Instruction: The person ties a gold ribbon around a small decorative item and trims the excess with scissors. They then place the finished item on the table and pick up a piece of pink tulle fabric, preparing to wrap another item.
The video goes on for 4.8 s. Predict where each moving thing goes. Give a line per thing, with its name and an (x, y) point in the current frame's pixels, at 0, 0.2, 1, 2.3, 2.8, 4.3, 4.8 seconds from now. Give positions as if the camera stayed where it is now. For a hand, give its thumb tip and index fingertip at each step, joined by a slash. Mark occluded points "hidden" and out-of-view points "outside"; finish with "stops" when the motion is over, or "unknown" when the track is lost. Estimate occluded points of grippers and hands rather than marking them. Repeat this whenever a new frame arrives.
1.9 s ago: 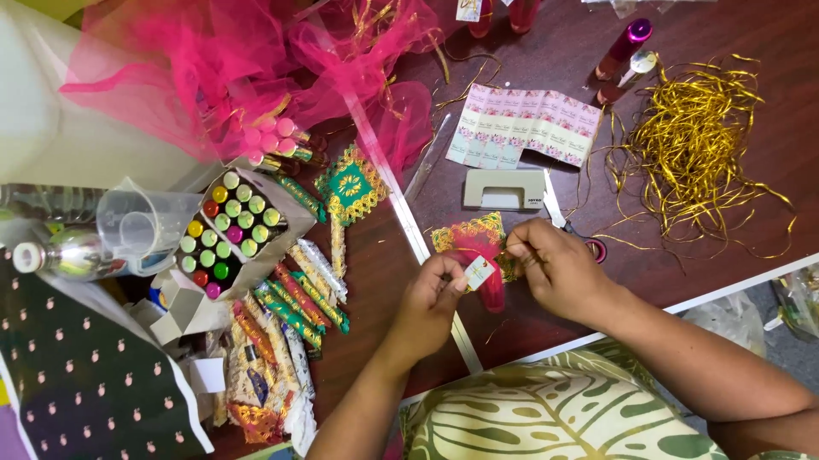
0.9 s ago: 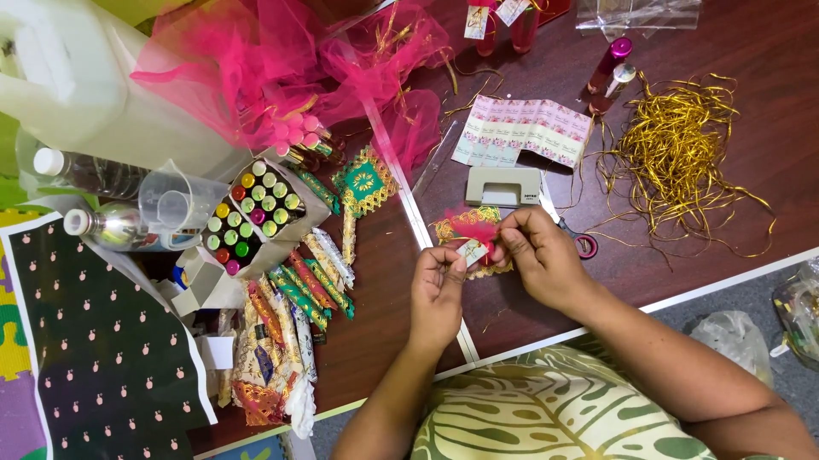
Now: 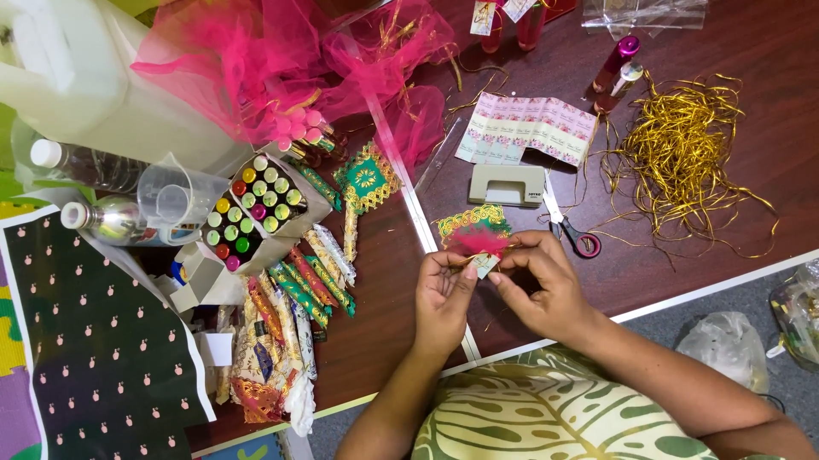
left hand: (471, 267)/(462, 259) (495, 277)/(468, 256) (478, 263)/(471, 261) (482, 277)/(461, 264) (477, 274)/(471, 261) (463, 272)/(474, 280) (460, 274)/(472, 287)
right hand: (495, 277)/(504, 266) (498, 270)/(503, 265) (500, 265)/(502, 267) (505, 281)/(515, 276) (508, 259)/(501, 238) (507, 254)/(506, 269) (508, 254)/(505, 269)

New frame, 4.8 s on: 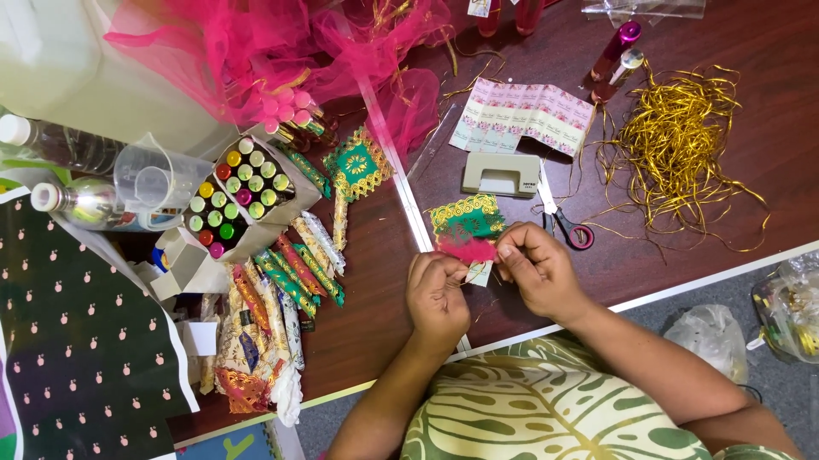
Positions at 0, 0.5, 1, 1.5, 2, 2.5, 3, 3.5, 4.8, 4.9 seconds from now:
small bottle wrapped in pink tulle with tag and gold ribbon: (472, 256) (466, 250) (475, 245) (474, 243) (472, 244) (471, 242) (469, 243) (470, 245) (477, 235) (476, 237)
left hand: (454, 263)/(465, 277) (462, 265)/(466, 272) (459, 269)/(463, 267) (488, 270)/(463, 251) (473, 259)/(467, 256) (472, 258)/(465, 255) (473, 265)/(461, 255) (468, 262)/(466, 256) (505, 246)/(490, 231) (499, 247)/(493, 245)
right hand: (503, 244)/(499, 259) (505, 254)/(499, 236) (488, 286)/(493, 277) (491, 273)/(491, 272) (508, 255)/(510, 250) (508, 236)/(509, 233) (521, 248)/(518, 236) (508, 254)/(506, 243) (508, 259)/(510, 221) (504, 257)/(510, 220)

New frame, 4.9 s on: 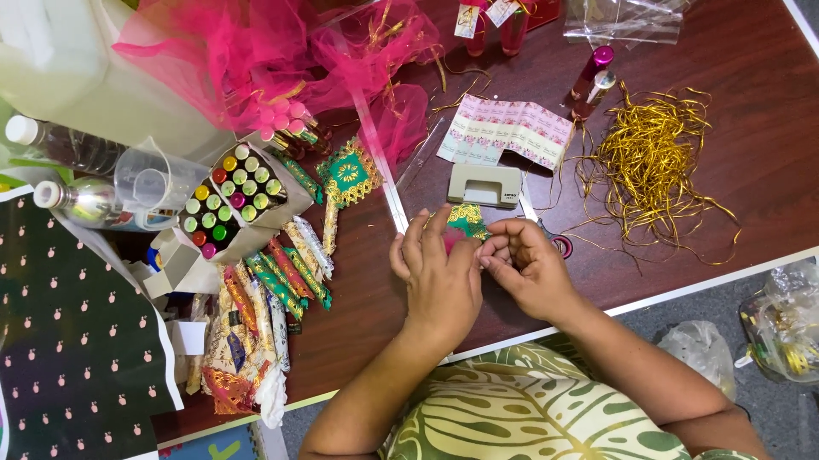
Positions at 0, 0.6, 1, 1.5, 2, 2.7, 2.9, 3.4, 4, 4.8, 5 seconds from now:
left hand: (477, 250)/(472, 249) (469, 270)/(471, 249) (420, 272)/(407, 265) (439, 272)/(435, 260) (451, 286)/(426, 275) (448, 273)/(441, 268) (447, 268)/(443, 264) (444, 263)/(441, 263) (446, 262)/(441, 260) (436, 262)/(437, 258) (432, 262)/(437, 257)
right hand: (484, 261)/(490, 226) (482, 243)/(483, 212) (494, 240)/(497, 214) (484, 269)/(480, 267) (477, 267)/(468, 267) (459, 261)/(449, 258) (471, 264)/(461, 260) (472, 270)/(463, 264) (468, 276)/(459, 270) (472, 255)/(467, 245) (471, 252)/(465, 246)

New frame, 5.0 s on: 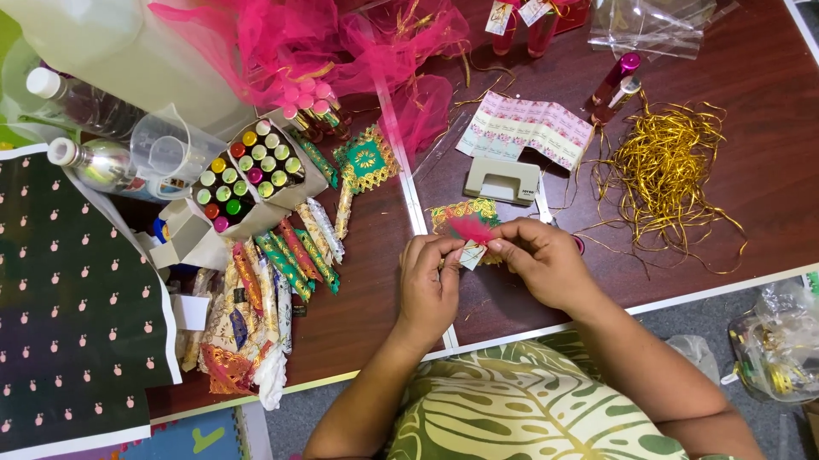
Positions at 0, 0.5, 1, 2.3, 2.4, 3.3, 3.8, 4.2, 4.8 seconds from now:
left hand: (456, 250)/(461, 246) (481, 272)/(489, 263) (485, 274)/(468, 258) (475, 270)/(471, 272) (474, 267)/(470, 270) (478, 255)/(462, 237) (471, 248)/(473, 245) (462, 244)/(469, 253) (459, 246)/(468, 257)
right hand: (492, 244)/(486, 238) (497, 242)/(489, 239) (499, 244)/(491, 236) (496, 244)/(489, 244) (492, 244)/(487, 244) (497, 249)/(496, 252) (501, 245)/(499, 248) (502, 246)/(501, 254) (504, 249)/(505, 259)

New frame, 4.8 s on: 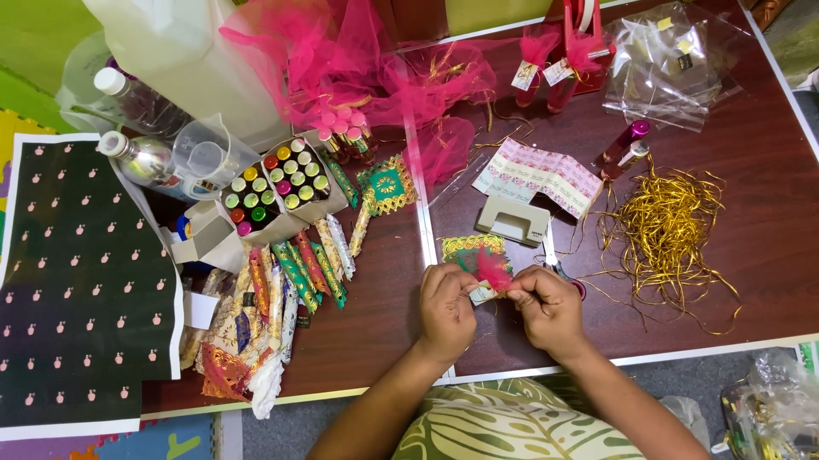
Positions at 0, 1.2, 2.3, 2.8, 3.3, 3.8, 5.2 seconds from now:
left hand: (468, 277)/(475, 288) (469, 275)/(473, 275) (485, 301)/(460, 255) (490, 287)/(481, 264) (484, 280)/(479, 265) (481, 280)/(479, 265) (478, 304)/(449, 277)
right hand: (510, 285)/(509, 294) (491, 296)/(493, 301) (497, 293)/(483, 293) (504, 290)/(496, 283) (513, 293)/(508, 289) (493, 316)/(484, 313) (512, 314)/(509, 301)

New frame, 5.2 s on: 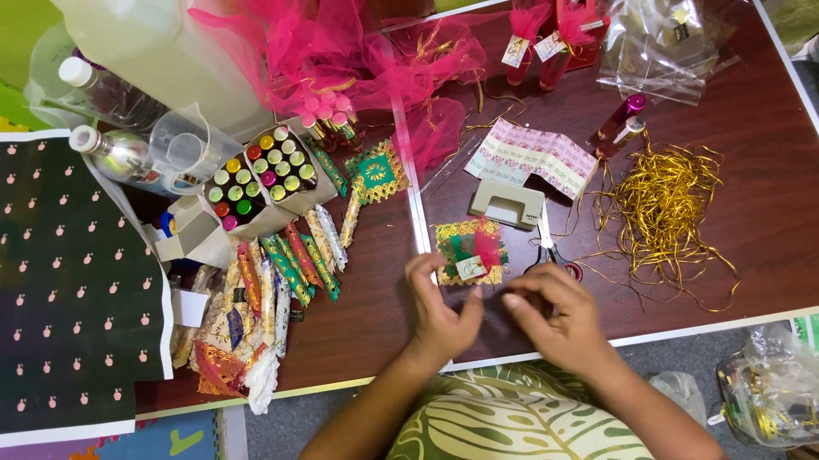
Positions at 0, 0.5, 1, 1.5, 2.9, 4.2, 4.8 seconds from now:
left hand: (474, 289)/(443, 263) (495, 289)/(496, 281) (487, 282)/(485, 275) (474, 280)/(471, 278) (470, 281)/(463, 281) (484, 288)/(481, 269) (441, 297)/(432, 272)
right hand: (509, 297)/(505, 285) (500, 276)/(498, 281) (495, 274)/(491, 277) (487, 280)/(484, 283) (496, 278)/(491, 282) (519, 267)/(513, 259) (539, 265)/(542, 255)

